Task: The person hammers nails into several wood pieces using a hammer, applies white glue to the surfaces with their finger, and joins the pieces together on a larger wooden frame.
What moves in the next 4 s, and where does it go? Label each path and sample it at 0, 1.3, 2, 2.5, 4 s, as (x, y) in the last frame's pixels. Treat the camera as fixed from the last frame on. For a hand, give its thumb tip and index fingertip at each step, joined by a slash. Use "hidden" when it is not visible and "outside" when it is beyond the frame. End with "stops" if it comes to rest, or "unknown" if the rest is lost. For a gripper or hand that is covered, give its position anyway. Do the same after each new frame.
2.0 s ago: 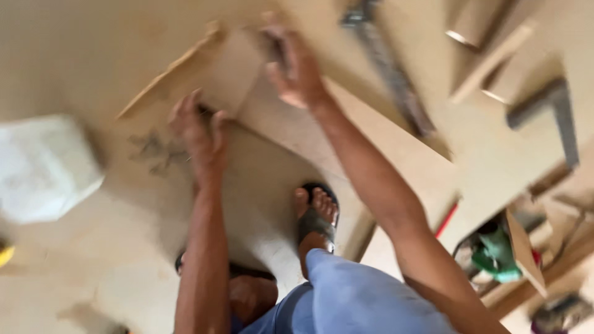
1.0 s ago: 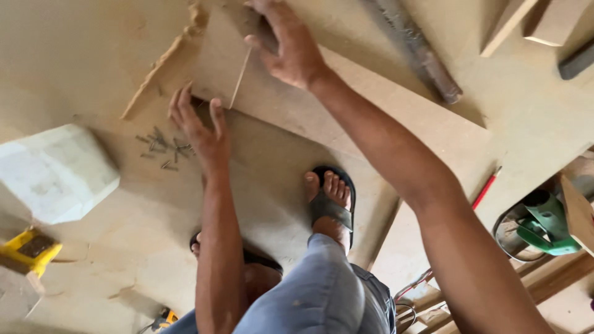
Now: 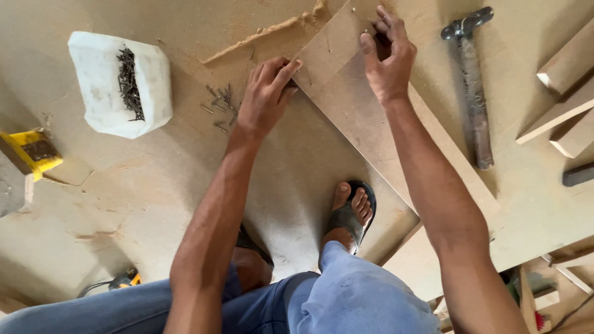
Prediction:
small rectangular wood piece with nails: (334, 51) (336, 41) (335, 37) stops
left hand: (297, 91)/(297, 62) (298, 79)/(301, 53) (293, 73)/(296, 53) (292, 72)/(294, 58) (291, 70)/(300, 48)
right hand: (358, 35)/(378, 8) (361, 27)/outside (362, 26)/outside (363, 29)/outside (364, 18)/outside

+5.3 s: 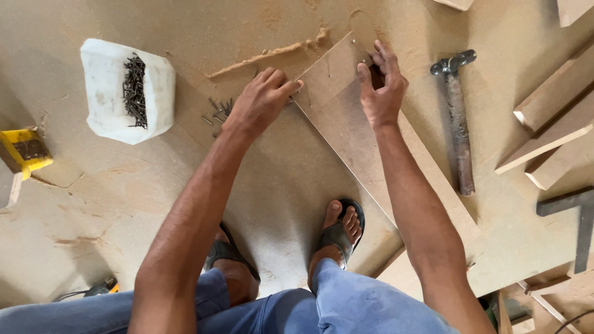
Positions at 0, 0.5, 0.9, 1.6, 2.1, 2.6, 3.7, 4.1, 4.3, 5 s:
ball-peen hammer: (458, 121) (458, 121) (458, 121) (458, 121) (447, 106) (367, 134) (374, 174) (327, 128) (329, 139) (381, 153)
small rectangular wood piece with nails: (333, 72) (331, 74) (321, 80) (284, 101) (287, 98) (286, 102) (288, 99) (289, 102) (285, 101) (285, 95)
left hand: (288, 95)/(299, 85) (292, 106)/(297, 83) (289, 103)/(281, 96) (285, 109)/(281, 105) (285, 109)/(280, 104) (288, 109)/(283, 104) (291, 106)/(286, 101) (290, 104)/(280, 97) (291, 109)/(275, 96) (299, 136)/(289, 109)
right hand: (357, 64)/(377, 42) (354, 64)/(375, 42) (351, 68)/(372, 46) (332, 72)/(350, 48) (441, 127)/(468, 111) (358, 163)/(366, 154) (337, 182)/(346, 170) (330, 156)/(341, 151) (329, 163)/(338, 158) (345, 163)/(348, 158)

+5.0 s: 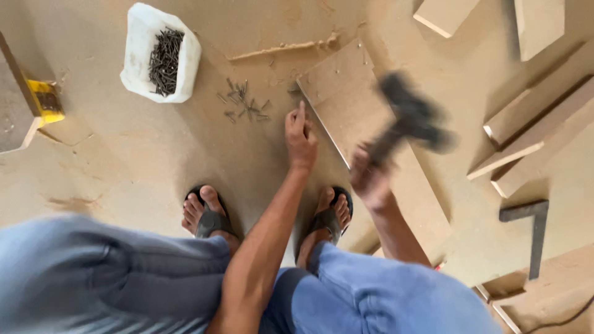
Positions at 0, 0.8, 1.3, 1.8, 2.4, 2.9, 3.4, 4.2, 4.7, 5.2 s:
ball-peen hammer: (388, 141) (388, 123) (386, 130) (357, 137) (345, 107) (350, 118) (359, 117) (390, 119) (388, 120) (393, 75)
small rectangular wood piece with nails: (335, 73) (335, 73) (335, 73) (335, 73) (335, 73) (335, 73) (335, 73) (335, 73) (372, 50) (361, 49)
left hand: (304, 129)/(301, 101) (300, 121)/(287, 96) (300, 119)/(287, 96) (299, 121)/(287, 97) (299, 125)/(286, 100) (303, 136)/(292, 109) (316, 146)/(318, 126) (350, 104)/(348, 90) (344, 77)/(339, 62) (344, 73)/(334, 63)
right hand: (356, 146)/(357, 144) (360, 148)/(363, 142) (348, 136)/(356, 131) (341, 147)/(345, 148) (345, 134)/(355, 130) (341, 130)/(346, 131) (349, 131)/(352, 134) (376, 129)/(374, 135) (375, 129)/(373, 135) (390, 89)/(395, 97)

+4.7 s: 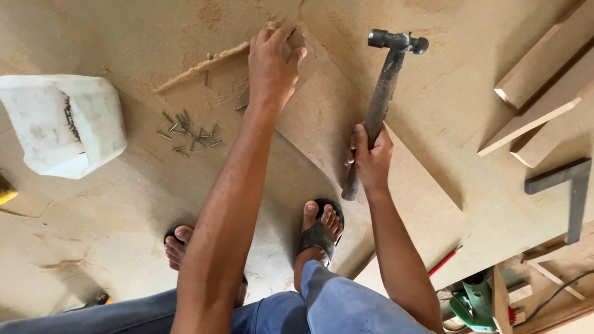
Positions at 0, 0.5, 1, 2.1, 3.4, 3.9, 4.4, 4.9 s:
ball-peen hammer: (377, 109) (354, 73) (347, 70) (332, 88) (379, 97) (378, 100) (344, 99) (347, 76)
small rectangular wood piece with nails: (295, 63) (274, 71) (271, 72) (280, 76) (293, 68) (289, 74) (286, 68) (296, 57)
left hand: (303, 51)/(290, 29) (300, 48)/(281, 36) (300, 53)/(280, 38) (297, 53)/(284, 31) (281, 63)/(275, 45) (258, 90)/(253, 84) (294, 102)/(285, 80) (305, 110)/(290, 81)
right hand: (358, 127)/(359, 132) (351, 100)/(366, 102) (348, 92)/(366, 90) (333, 121)/(347, 111) (357, 131)/(364, 120) (376, 124)/(370, 122) (354, 115)/(354, 109) (348, 103)/(357, 99)

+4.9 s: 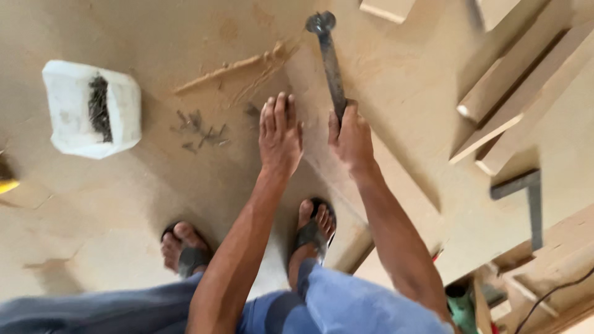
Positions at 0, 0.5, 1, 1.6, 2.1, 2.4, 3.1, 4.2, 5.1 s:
ball-peen hammer: (336, 88) (338, 76) (371, 100) (373, 89) (414, 87) (421, 130) (378, 99) (318, 150) (305, 141)
small rectangular wood piece with nails: (295, 78) (296, 74) (301, 84) (298, 90) (293, 90) (289, 97) (288, 101) (288, 108) (288, 98)
left hand: (300, 122)/(289, 97) (300, 119)/(287, 93) (274, 110)/(254, 93) (283, 117)/(266, 112) (270, 116)/(255, 111) (265, 118)/(248, 116) (265, 122)/(249, 119) (290, 140)/(245, 114) (287, 133)/(243, 108)
right hand: (337, 109)/(344, 107) (333, 104)/(344, 95) (359, 115)/(371, 114) (360, 109)/(366, 113) (418, 102)/(415, 89) (402, 168)/(403, 151) (365, 141)/(379, 125) (325, 174)/(328, 164) (311, 164)/(320, 154)

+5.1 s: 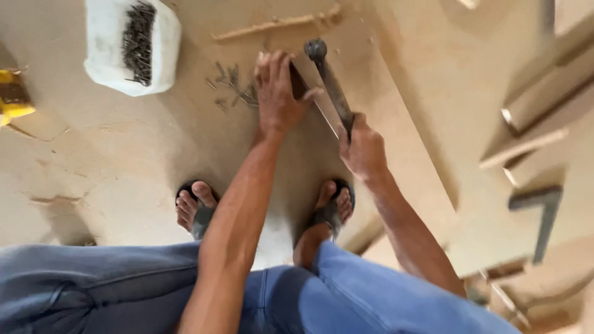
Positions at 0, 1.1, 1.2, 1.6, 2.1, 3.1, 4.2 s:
ball-peen hammer: (339, 104) (366, 118) (374, 119) (370, 117) (369, 122) (375, 119) (495, 106)
small rectangular wood piece with nails: (336, 58) (321, 54) (321, 54) (321, 54) (334, 53) (339, 46) (341, 46)
left hand: (321, 94)/(289, 55) (313, 91)/(286, 71) (312, 96)/(288, 78) (315, 112)/(297, 93) (337, 39)/(336, 20) (309, 55)/(304, 42) (310, 61)/(290, 55)
right hand: (338, 127)/(349, 121) (356, 138)/(360, 140) (359, 137)/(361, 143) (357, 130)/(357, 139) (358, 130)/(356, 141) (364, 126)/(360, 136) (443, 139)/(438, 137)

